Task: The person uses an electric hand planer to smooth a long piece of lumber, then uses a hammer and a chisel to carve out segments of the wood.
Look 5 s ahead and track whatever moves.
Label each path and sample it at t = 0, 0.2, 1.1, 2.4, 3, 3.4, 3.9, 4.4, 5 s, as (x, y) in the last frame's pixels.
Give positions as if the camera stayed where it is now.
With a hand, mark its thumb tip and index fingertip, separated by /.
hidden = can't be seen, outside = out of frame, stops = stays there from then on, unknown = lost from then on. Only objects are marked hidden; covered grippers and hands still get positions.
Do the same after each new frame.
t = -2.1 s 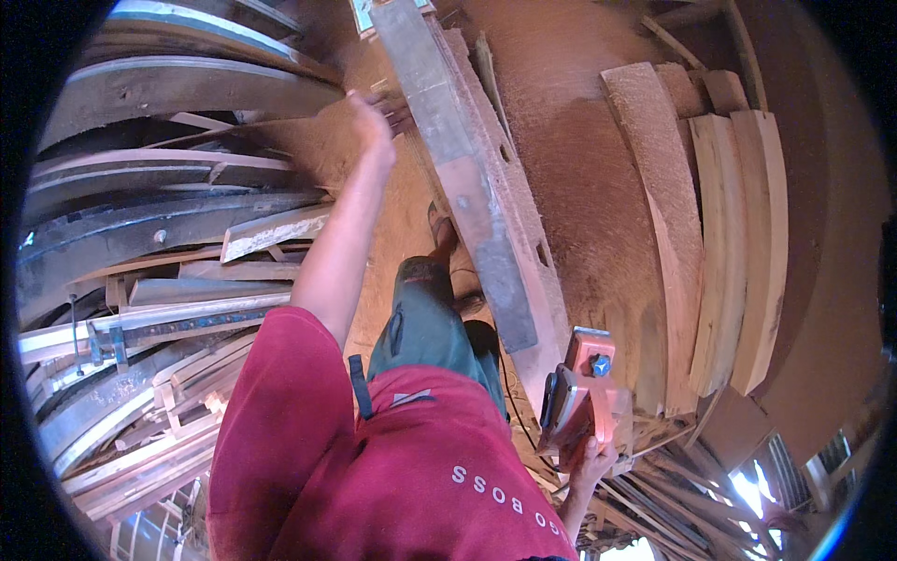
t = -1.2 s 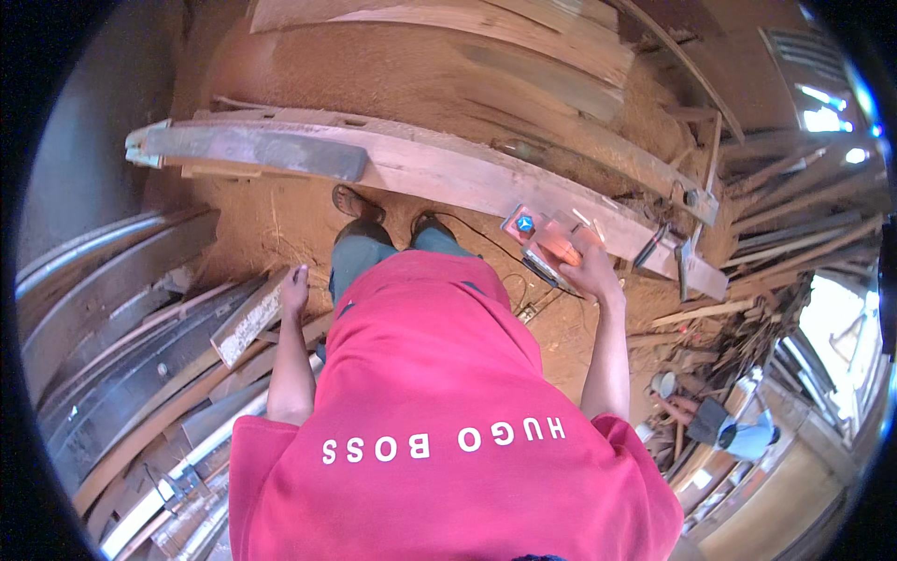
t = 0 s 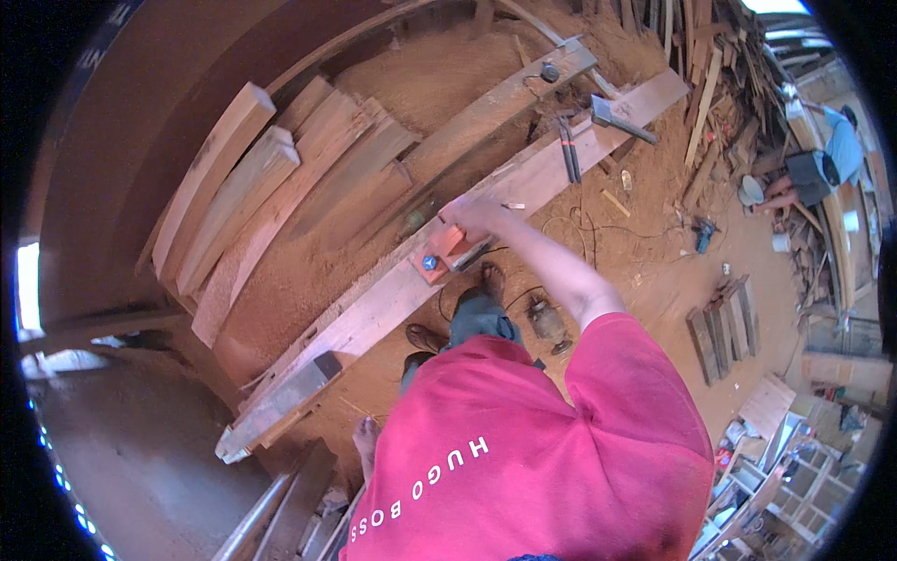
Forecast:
orange electric hand planer: (450, 248) (465, 236) stops
axe-shaped hammer with dark handle: (614, 119) (614, 119) (614, 107) (608, 122) (435, 326) (312, 388) (255, 427) (239, 444) (223, 454)
chisel with wooden handle: hidden hidden (523, 138) (254, 141) (437, 464) (475, 486) (376, 503) (314, 495) (284, 469)
left hand: (366, 418)/(372, 419) (389, 404)/(394, 407) (532, 137)/(526, 138) (210, 186)/(187, 222) (446, 459)/(433, 464) (474, 477)/(473, 481) (373, 495)/(382, 499) (312, 490)/(317, 492) (283, 468)/(286, 466)
right hand: (465, 237)/(453, 224) (502, 193)/(492, 173) (613, 146)/(615, 125) (608, 141)/(614, 136) (457, 306)/(463, 305) (329, 364)/(344, 366) (272, 415)/(281, 415) (260, 428)/(270, 428) (249, 436)/(260, 439)

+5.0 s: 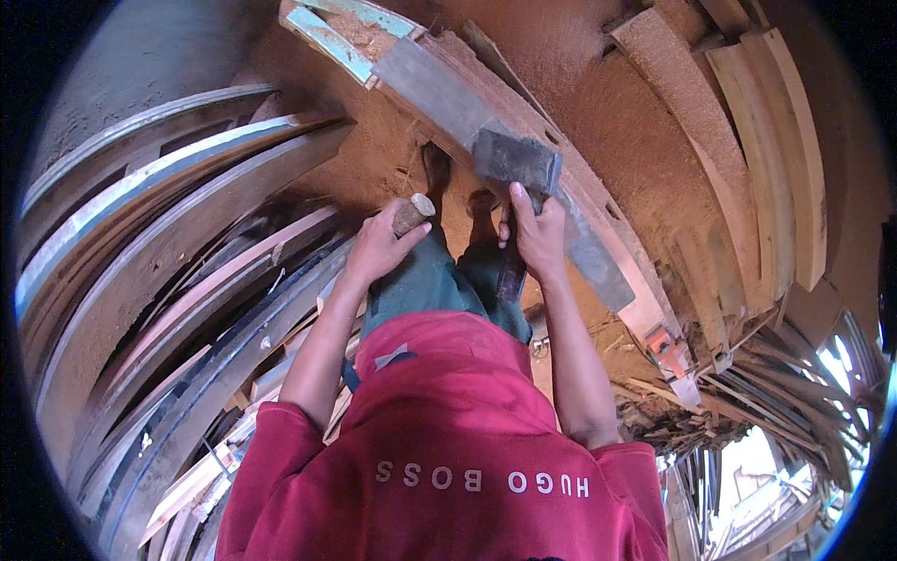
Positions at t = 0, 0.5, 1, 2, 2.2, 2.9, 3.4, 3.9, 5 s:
axe-shaped hammer with dark handle: (516, 180) (527, 215) (616, 335) (617, 326) (644, 348) (656, 310) (649, 326) (632, 210) (670, 235)
chisel with wooden handle: (411, 215) (425, 236) (594, 275) (580, 237) (583, 229) (588, 227) (529, 91) (428, 62) (457, 59)
left hand: (427, 228)/(411, 207) (433, 252)/(421, 232) (574, 290)/(597, 247) (580, 259)/(592, 224) (584, 253)/(596, 219) (590, 242)/(601, 220) (585, 136)/(570, 95) (467, 49)/(448, 52) (494, 61)/(483, 56)
right hand: (515, 184)/(511, 204) (503, 228)/(514, 213) (613, 326)/(601, 331) (608, 340)/(601, 315) (632, 372)/(631, 335) (615, 321)/(621, 329) (601, 331)/(606, 334) (568, 254)/(597, 258) (512, 7)/outside

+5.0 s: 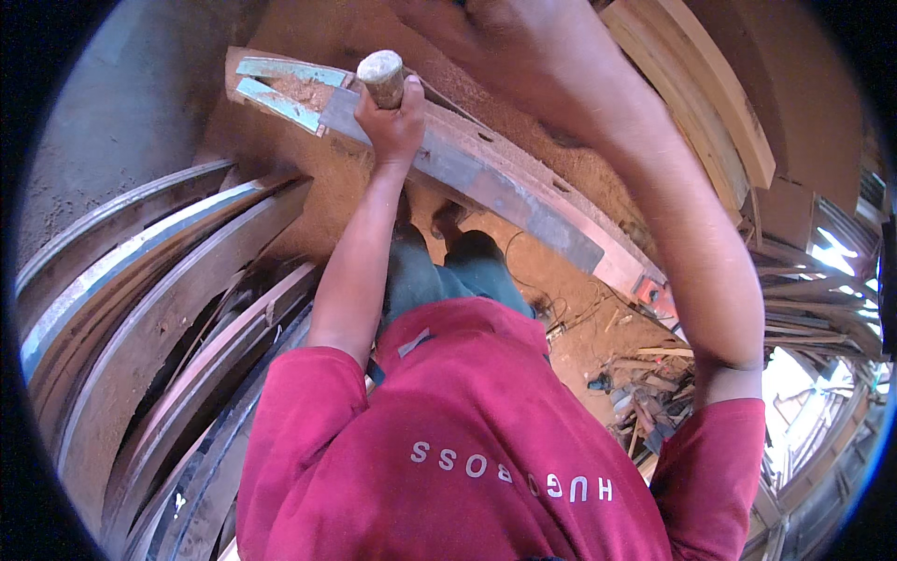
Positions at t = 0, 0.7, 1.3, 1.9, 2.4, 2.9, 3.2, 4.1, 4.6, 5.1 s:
axe-shaped hammer with dark handle: (561, 133) (523, 199) (534, 206) (583, 235) (705, 251) (620, 184) (611, 191) (595, 274) (658, 374) (670, 413)
chisel with wooden handle: (384, 87) (380, 87) (520, 210) (508, 171) (482, 140) (491, 148) (512, 151) (375, 167) (609, 291) (687, 388)
left hand: (413, 80)/(403, 79) (392, 70)/(380, 80) (522, 253)/(519, 228) (538, 212)/(531, 184) (529, 186)/(517, 155) (529, 193)/(526, 157) (540, 195)/(529, 164) (346, 132)/(340, 136) (546, 222)/(551, 217) (671, 336)/(668, 340)
right hand: (403, 31)/(433, 1) (511, 227)/(528, 222) (516, 246)/(523, 237) (560, 258)/(568, 266) (634, 246)/(630, 246) (603, 219)/(616, 218) (583, 222)/(596, 220) (560, 288)/(568, 292) (620, 372)/(629, 365) (644, 406)/(646, 404)

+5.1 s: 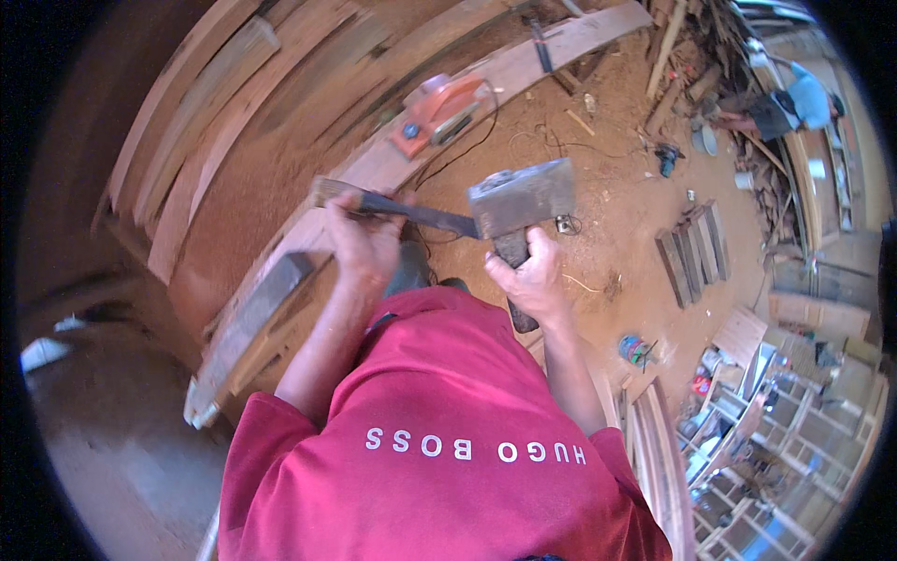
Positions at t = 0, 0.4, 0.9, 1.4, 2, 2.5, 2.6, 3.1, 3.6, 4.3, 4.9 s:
axe-shaped hammer with dark handle: (519, 210) (555, 159) (597, 148) (589, 47) (592, 32) stops
chisel with wooden handle: (385, 208) (502, 136) (568, 128) (569, 35) (572, 24) (561, 22) stops
pincers with black and orange handles: (541, 49) (541, 49) (541, 49) (541, 49) (541, 49) (540, 49) (547, 41) (382, 90) (260, 347) (186, 415) (179, 389)
left hand: (345, 198)/(363, 195) (488, 126)/(501, 136) (383, 135)/(403, 145) (415, 230)/(417, 245) (452, 188)/(454, 205) (474, 256)/(482, 266) (480, 280)/(489, 288) (428, 372)/(435, 368) (378, 381)/(371, 386) (214, 392)/(209, 407) (205, 382)/(196, 391)
right hand: (491, 255)/(508, 238) (528, 193)/(546, 172) (572, 158)/(585, 154) (572, 56)/(584, 56) (574, 44)/(587, 38) (541, 58)/(544, 63) (544, 44)/(546, 56) (398, 95)/(403, 101) (281, 323)/(285, 318) (209, 440)/(190, 429) (179, 415)/(173, 405)

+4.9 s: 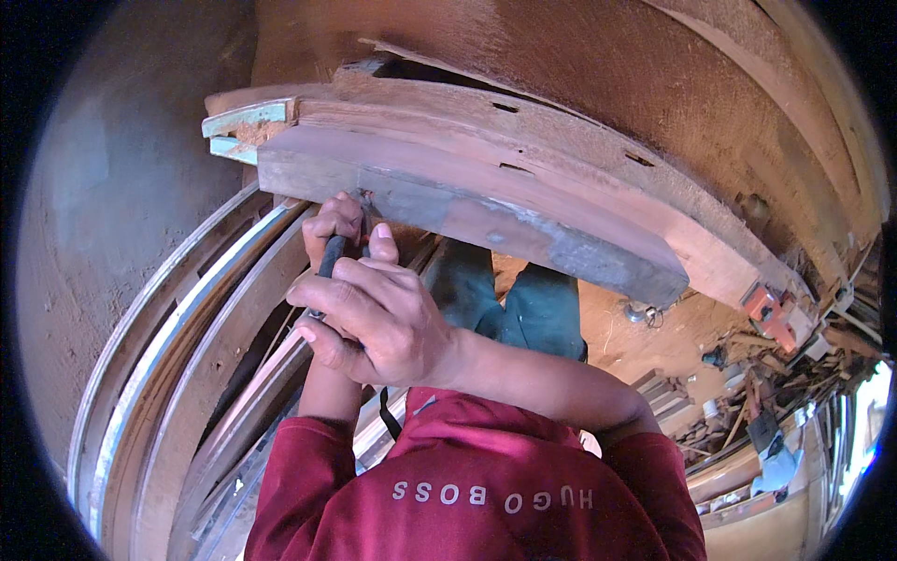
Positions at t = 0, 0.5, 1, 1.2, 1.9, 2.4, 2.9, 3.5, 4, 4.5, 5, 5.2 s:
orange electric hand planer: (772, 314) (772, 314) (772, 314) (772, 314) (772, 314) (772, 314) (772, 314) (772, 314) (771, 311) (772, 313) (771, 305) (770, 295)
pincers with black and orange handles: (339, 241) (365, 207) (339, 219) (311, 235) (360, 379) (677, 370) (745, 383) (789, 309) hidden hidden hidden hidden
long gray piece of lumber: (474, 210) (474, 210) (474, 210) (474, 210) (474, 210) (474, 210) (474, 210) (474, 210) (474, 210) (474, 210) (511, 182) (502, 194)
left hand: (384, 223)/(352, 231) (361, 204)/(332, 214) (328, 219)/(306, 230) (296, 224)/(272, 232) (368, 258)/(363, 238) (658, 364)/(685, 337) (617, 312)/(644, 280) (651, 345)/(641, 327) (634, 295)/(601, 282) (668, 315)/(659, 282) (618, 234)/(639, 211) (617, 248)/(635, 226)
right hand: (305, 327)/(301, 296) (264, 349)/(305, 317) (200, 315)/(230, 299) (179, 317)/(197, 300) (391, 449)/(368, 511) (660, 380)/(669, 371) (729, 371)/(724, 371) (775, 309)/(776, 314) (788, 320)/(806, 303) (782, 323)/(785, 309) (780, 322)/(785, 304) (782, 308)/(787, 294)

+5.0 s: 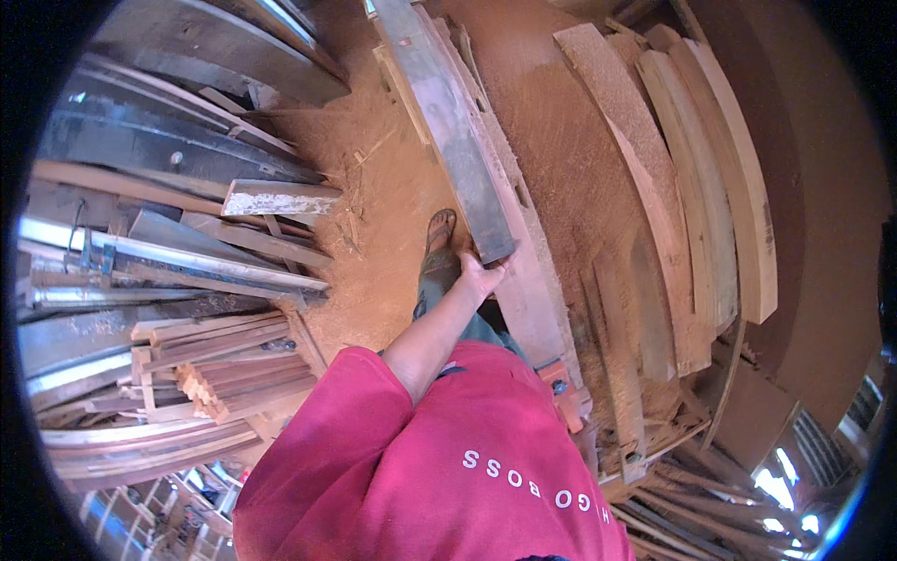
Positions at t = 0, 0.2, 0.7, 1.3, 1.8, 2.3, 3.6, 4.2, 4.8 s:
orange electric hand planer: (563, 394) (564, 388) (576, 391) (594, 395) (593, 340) (502, 286) (482, 238) (422, 74) (388, 15)
long gray piece of lumber: (451, 126) (443, 122) (439, 52) (455, 91) (469, 144) stops
left hand: (471, 231)/(497, 228) (465, 236)/(489, 227) (429, 159)/(497, 150) (431, 189)/(514, 174) (470, 241)/(498, 240) (363, 294)/(380, 299) (369, 281)/(386, 290) (425, 219)/(420, 205) (413, 213)/(412, 212)
right hand: (563, 430)/(573, 419) (568, 422)/(578, 413) (581, 410)/(588, 403) (601, 400)/(597, 395) (624, 368)/(605, 367) (512, 335)/(512, 322) (506, 295)/(502, 292) (425, 66)/(425, 83) outside

